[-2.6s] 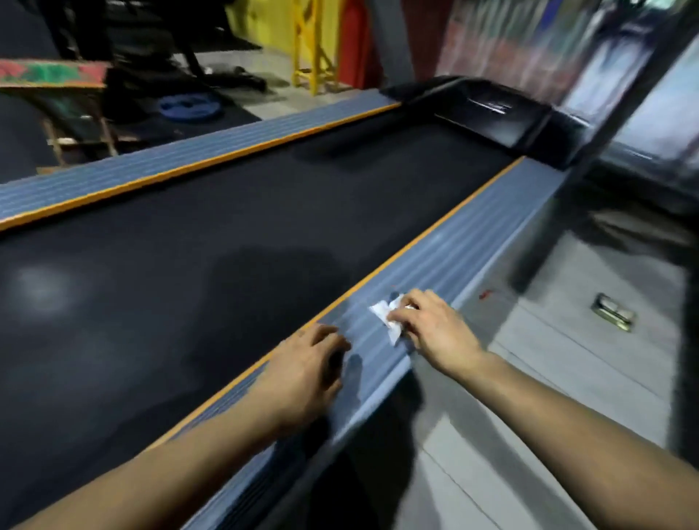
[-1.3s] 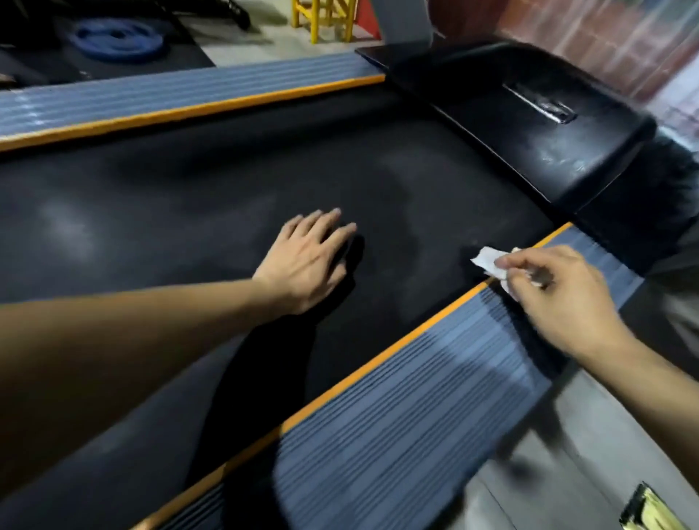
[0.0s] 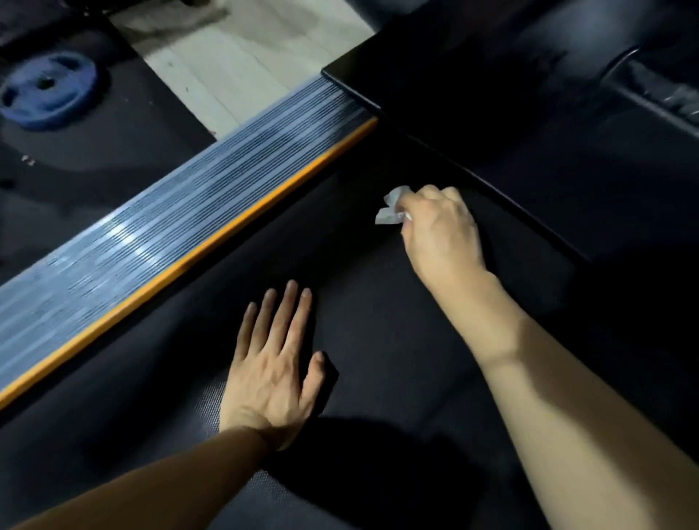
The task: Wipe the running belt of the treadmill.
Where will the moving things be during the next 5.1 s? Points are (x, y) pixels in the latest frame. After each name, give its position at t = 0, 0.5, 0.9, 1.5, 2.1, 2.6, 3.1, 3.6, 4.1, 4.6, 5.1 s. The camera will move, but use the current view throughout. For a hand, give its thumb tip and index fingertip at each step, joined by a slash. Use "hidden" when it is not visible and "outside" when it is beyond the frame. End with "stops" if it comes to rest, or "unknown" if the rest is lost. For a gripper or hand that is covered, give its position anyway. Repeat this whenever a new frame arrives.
crumpled white wipe: (394, 208) (372, 153) (331, 194) (420, 173) (392, 241) (402, 296) (548, 281) (495, 355) (496, 434) (616, 420) (673, 405)
left hand: (320, 351)/(303, 294) (320, 354)/(303, 295) (320, 355)/(303, 297) (320, 352)/(303, 295) (320, 352)/(302, 295) (320, 352)/(302, 294) (321, 352)/(302, 293) (322, 353)/(301, 293) (322, 358)/(300, 300) (387, 514)/(343, 428) (388, 512)/(343, 427)
right hand: (410, 213)/(398, 197) (385, 161)/(374, 140) (336, 213)/(326, 206) (428, 178)/(423, 168) (410, 250)/(393, 241) (426, 308)/(390, 294) (563, 308)/(537, 291) (510, 371)/(491, 347) (532, 454)/(496, 433) (622, 454)/(585, 414) outside

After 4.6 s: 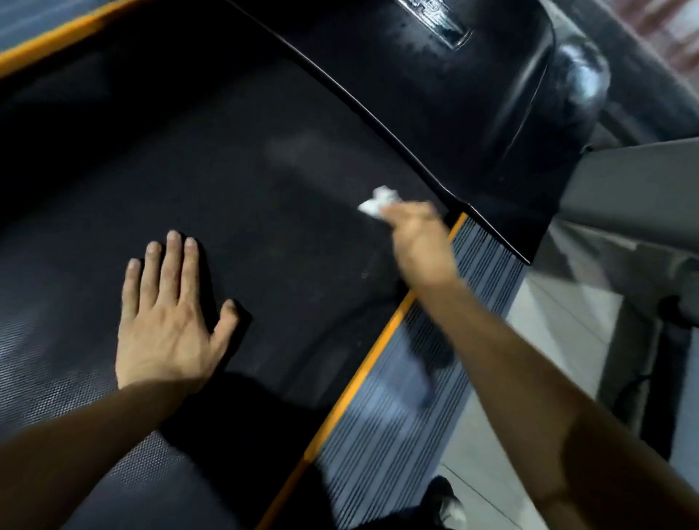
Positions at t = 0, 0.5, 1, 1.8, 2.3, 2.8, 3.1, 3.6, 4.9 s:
crumpled white wipe: (380, 203) (419, 205) (407, 229) (208, 186) (61, 83) (122, 88) (26, 179) (72, 191) (168, 237)
left hand: (229, 300)/(182, 244) (230, 297)/(181, 242) (228, 298)/(181, 243) (38, 288)/outside (37, 288)/outside (39, 289)/outside (32, 286)/outside (33, 284)/outside (15, 287)/outside
right hand: (382, 220)/(367, 210) (441, 225)/(434, 206) (428, 244)/(413, 228) (232, 197)/(213, 185) (61, 82)/(81, 104) (132, 91)/(137, 99) (49, 181)/(28, 179) (89, 189)/(73, 186) (176, 247)/(172, 240)

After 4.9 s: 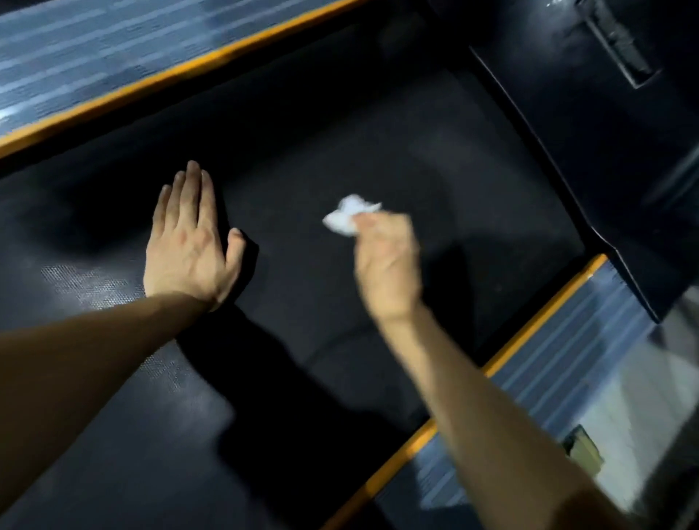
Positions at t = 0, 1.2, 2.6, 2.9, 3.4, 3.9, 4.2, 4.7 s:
crumpled white wipe: (351, 215) (316, 373) (479, 316) (334, 415) (257, 256) (184, 189) stops
left hand: (235, 228)/(197, 172) (235, 231)/(200, 176) (234, 468)/(226, 404) (211, 477)/(200, 413) (207, 473)/(199, 409) (202, 473)/(193, 413) (195, 472)/(164, 415) (194, 468)/(157, 414)
right hand: (358, 226)/(349, 218) (333, 388)/(309, 375) (493, 327)/(486, 320) (341, 449)/(332, 424) (292, 264)/(270, 254) (220, 202)/(203, 189) (219, 205)/(199, 185) (209, 201)/(190, 182)

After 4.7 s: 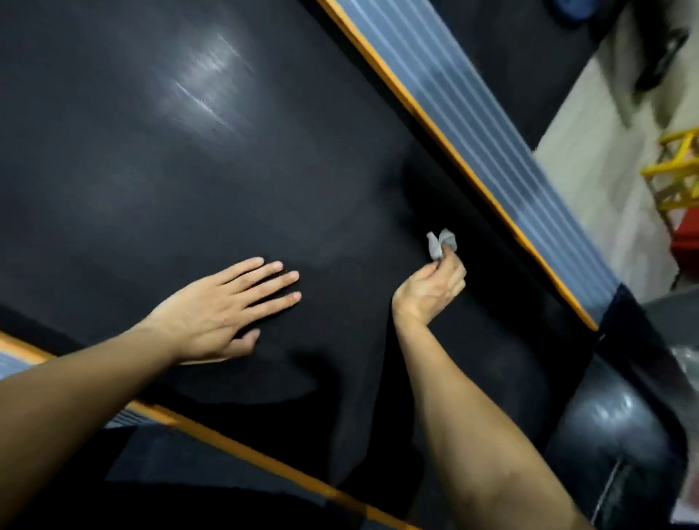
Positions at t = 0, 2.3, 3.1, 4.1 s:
crumpled white wipe: (441, 244) (314, 276) (297, 377) (194, 397)
left hand: (255, 324)/(292, 284) (214, 362)/(187, 296) (220, 362)/(186, 295) (173, 354)/(141, 297)
right hand: (437, 264)/(445, 247) (336, 278)/(323, 275) (314, 376)/(297, 372) (211, 391)/(201, 383)

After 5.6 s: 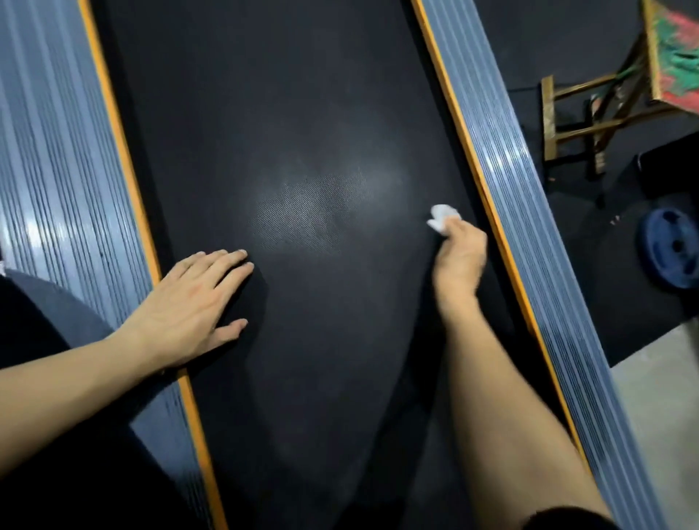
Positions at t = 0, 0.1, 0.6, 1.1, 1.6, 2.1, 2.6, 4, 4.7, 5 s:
crumpled white wipe: hidden (451, 214) (444, 202) (304, 231) (420, 186) (272, 234) (196, 237) (418, 162) (439, 181) (439, 181)
left hand: (246, 322)/(240, 269) (239, 327)/(240, 269) (236, 327)/(239, 267) (238, 327)/(242, 266) (241, 327)/(245, 268) (175, 258)/(180, 216) (197, 278)/(167, 209) (208, 323)/(223, 279) (208, 322)/(221, 277) (264, 250)/(270, 211)

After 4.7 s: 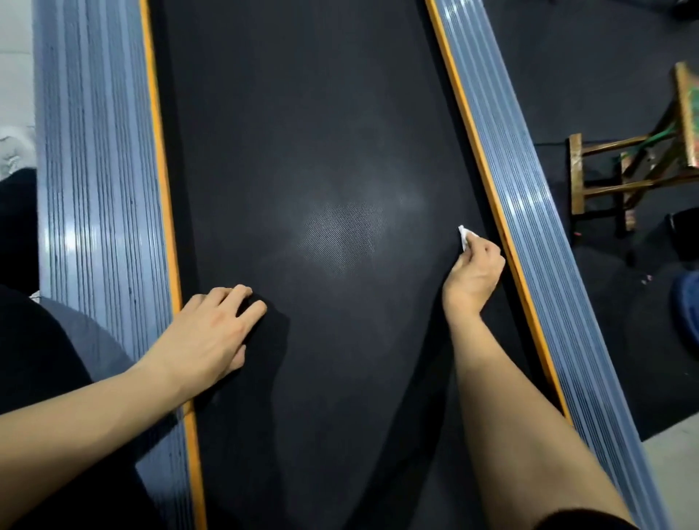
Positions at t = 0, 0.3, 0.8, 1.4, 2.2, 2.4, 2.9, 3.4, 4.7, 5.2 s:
crumpled white wipe: (465, 237) (465, 238) (470, 236) (333, 197) (302, 208) (373, 194) (353, 186) (316, 190) (287, 155) (420, 158)
left hand: (223, 365)/(241, 320) (287, 296)/(296, 257) (287, 299)/(324, 232) (260, 316)/(288, 260) (222, 308)/(268, 265) (200, 251)/(220, 202) (182, 231)/(196, 183) (181, 236)/(206, 198) (225, 272)/(250, 237) (253, 266)/(274, 224)
right hand: (471, 256)/(468, 240) (470, 250)/(467, 233) (477, 248)/(473, 235) (331, 214)/(327, 215) (315, 219)/(302, 207) (381, 211)/(373, 204) (369, 200)/(359, 192) (329, 199)/(319, 195) (296, 167)/(276, 162) (432, 177)/(417, 166)

